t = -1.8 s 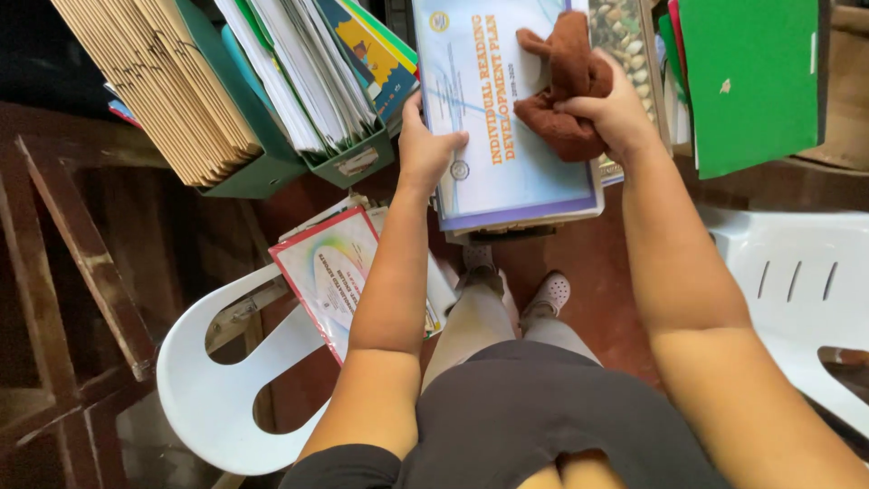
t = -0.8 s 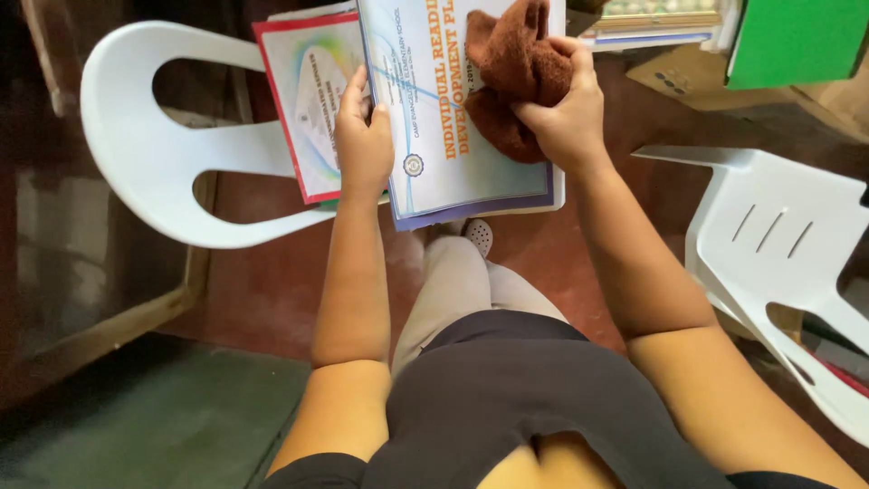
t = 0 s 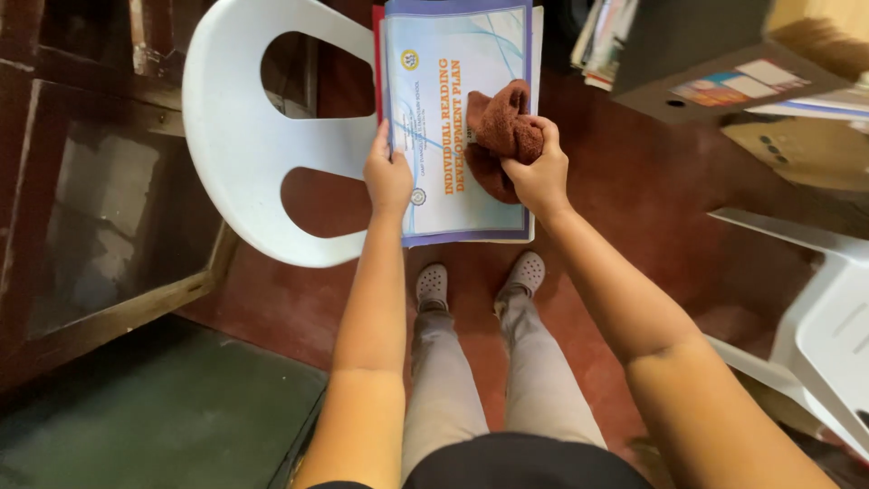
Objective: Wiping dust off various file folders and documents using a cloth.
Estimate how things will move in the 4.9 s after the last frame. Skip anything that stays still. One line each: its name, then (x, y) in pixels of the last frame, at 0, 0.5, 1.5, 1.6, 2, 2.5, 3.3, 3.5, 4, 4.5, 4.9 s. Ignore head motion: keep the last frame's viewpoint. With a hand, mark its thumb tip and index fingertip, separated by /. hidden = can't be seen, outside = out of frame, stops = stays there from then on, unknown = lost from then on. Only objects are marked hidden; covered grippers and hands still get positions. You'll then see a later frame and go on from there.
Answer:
purple-bordered reading plan folder: (459, 122) (440, 103) (445, 122) stops
brown cloth: (500, 136) (470, 112) (478, 115) (485, 118) (545, 128) (726, 121) outside outside outside outside outside
green folder with black spine: outside outside outside outside outside outside outside outside outside (769, 110) (768, 112)
left hand: (395, 148)/(383, 115) (386, 127)/(377, 101) (462, 154)/(447, 98) (463, 162)/(451, 103) (513, 181)/(513, 119) (657, 159)/(679, 87) outside outside outside outside outside
right hand: (508, 155)/(530, 114) (476, 129)/(491, 95) (496, 143)/(496, 103) (507, 146)/(506, 107) (564, 153)/(570, 118) (732, 163)/(766, 116) outside outside outside outside outside

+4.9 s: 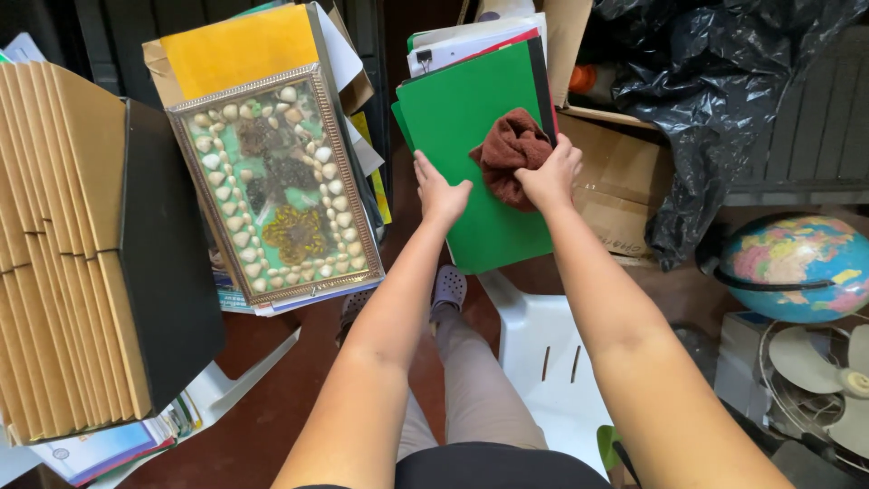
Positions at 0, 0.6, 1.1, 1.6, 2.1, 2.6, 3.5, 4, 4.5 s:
brown cloth: (511, 156) (515, 163) (504, 175) (402, 261) (135, 406) outside outside outside outside
green folder with black spine: (478, 152) (484, 164) (477, 160) (464, 183) (441, 191) (238, 305) (223, 232) (229, 205) (221, 215)
left hand: (466, 188)/(417, 153) (472, 186)/(416, 161) (456, 183)/(408, 168) (301, 209)/(302, 163) (85, 393)/(56, 371) outside outside outside outside
right hand: (521, 177)/(560, 136) (530, 177)/(559, 157) (526, 195)/(559, 169) (404, 239)/(440, 209) (161, 367)/(102, 333) outside (44, 253)/outside outside outside

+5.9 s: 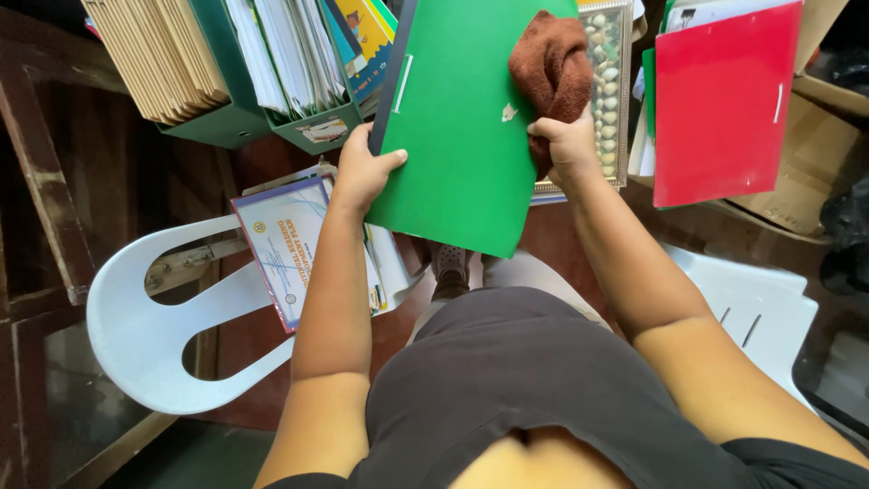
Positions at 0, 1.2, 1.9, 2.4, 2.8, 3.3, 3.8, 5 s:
brown cloth: (551, 71) (404, 141) (411, 185) (427, 172) outside (423, 71) (402, 73) (438, 14)
green folder with black spine: (468, 115) (436, 120) (440, 109) (436, 97) (439, 94) (436, 73) (434, 84) (437, 100)
left hand: (411, 154)/(388, 128) (375, 157)/(376, 144) (375, 156)/(377, 149) (387, 149)/(371, 147) (390, 153)/(377, 145) (387, 144)/(374, 138) (387, 150)/(373, 142) (387, 153)/(375, 146)
right hand: (525, 125)/(555, 88) (426, 141)/(447, 107) (420, 237)/(411, 222) (403, 233)/(412, 210) (453, 31)/(473, 5) (432, 131)/(422, 94) (397, 131)/(392, 95) (439, 44)/outside

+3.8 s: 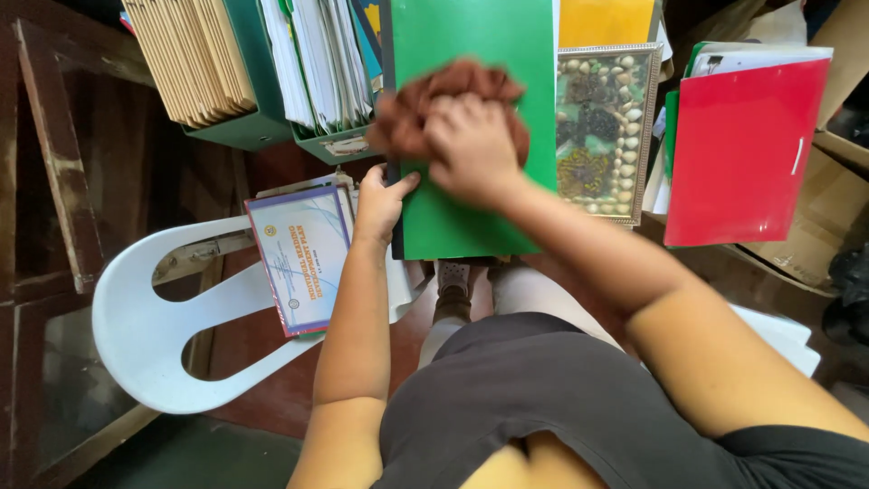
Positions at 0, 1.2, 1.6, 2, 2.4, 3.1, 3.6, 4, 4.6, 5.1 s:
brown cloth: (445, 109) (484, 54) (453, 144) (501, 50) (475, 131) (488, 95) (512, 24) (488, 48) (484, 145) (469, 175)
left hand: (418, 176)/(404, 165) (418, 179)/(406, 169) (421, 185)/(411, 167) (425, 177)/(412, 166) (430, 179)/(419, 166) (438, 174)/(421, 167) (434, 175)/(416, 164) (431, 172)/(415, 161) (432, 177)/(418, 170) (417, 170)/(413, 170)
right hand: (434, 163)/(434, 129) (482, 82)/(485, 39) (455, 200)/(444, 166) (489, 94)/(491, 58) (474, 191)/(463, 154) (485, 148)/(474, 115) (494, 67)/(489, 34) (483, 95)/(474, 60) (488, 205)/(475, 175) (459, 238)/(450, 207)

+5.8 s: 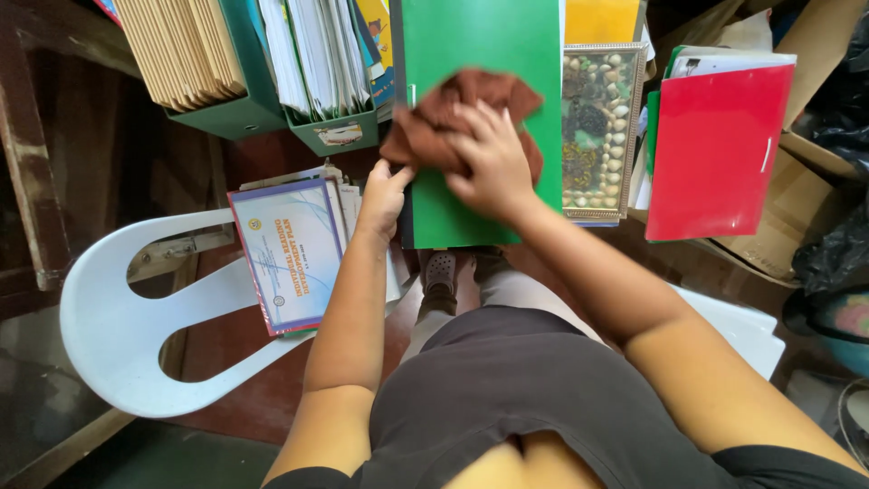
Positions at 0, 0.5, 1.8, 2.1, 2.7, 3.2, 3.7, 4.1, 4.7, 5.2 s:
brown cloth: (459, 122) (507, 38) (522, 142) (607, 136) (601, 127) (596, 119) (581, 99) (514, 62) (488, 141) (483, 35)
green folder with black spine: (481, 102) (480, 105) (504, 170) (558, 147) (642, 177) (485, 143) (473, 129) (474, 123) (478, 119) (482, 127)
left hand: (416, 163)/(412, 156) (434, 168)/(421, 153) (519, 186)/(474, 125) (587, 216)/(556, 161) (537, 141)/(526, 133) (417, 166)/(413, 145) (421, 169)/(409, 159) (417, 166)/(391, 139) stops
right hand: (453, 178)/(445, 140) (492, 83)/(493, 56) (456, 112)/(512, 104) (564, 130)/(598, 122) (772, 130)/(801, 72) (570, 142)/(575, 93) (563, 131)/(573, 134) (509, 101)/(517, 56) (486, 193)/(475, 160) (467, 81)/(464, 50)

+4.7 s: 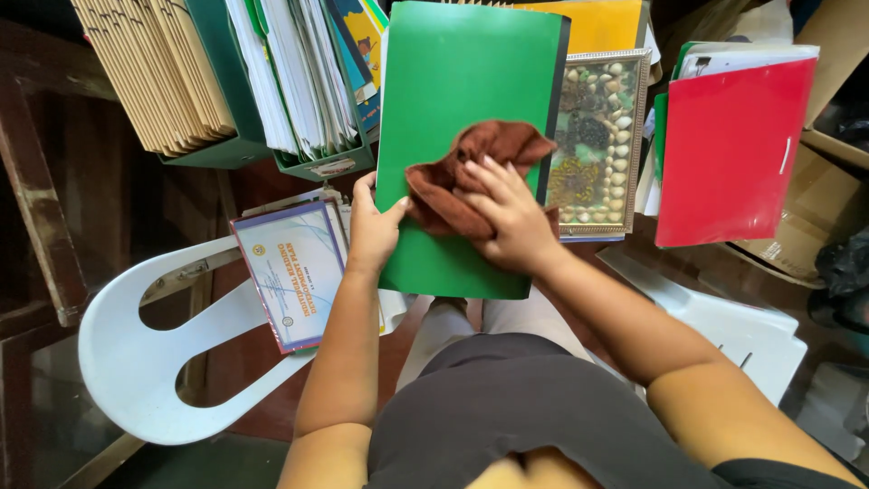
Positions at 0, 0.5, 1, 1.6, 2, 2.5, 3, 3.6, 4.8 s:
brown cloth: (475, 177) (463, 67) (439, 45) (512, 137) (432, 241) (460, 240) (547, 228) (572, 74) (575, 297)
green folder with black spine: (467, 147) (472, 155) (475, 160) (466, 172) (455, 178) (457, 164) (462, 154) (483, 159) (462, 175)
left hand: (405, 201)/(381, 175) (410, 202)/(383, 176) (411, 200)/(382, 174) (390, 188)/(394, 178) (376, 178)/(386, 177) (388, 187)/(372, 164) (496, 209)/(503, 165) (519, 219)/(522, 162) (491, 203)/(493, 169)
right hand: (476, 230)/(463, 197) (450, 115)/(444, 84) (431, 58)/(437, 27) (495, 163)/(505, 132) (423, 291)/(415, 256) (457, 279)/(452, 242) (532, 223)/(569, 196) (574, 43)/(584, 23) (598, 264)/(566, 241)

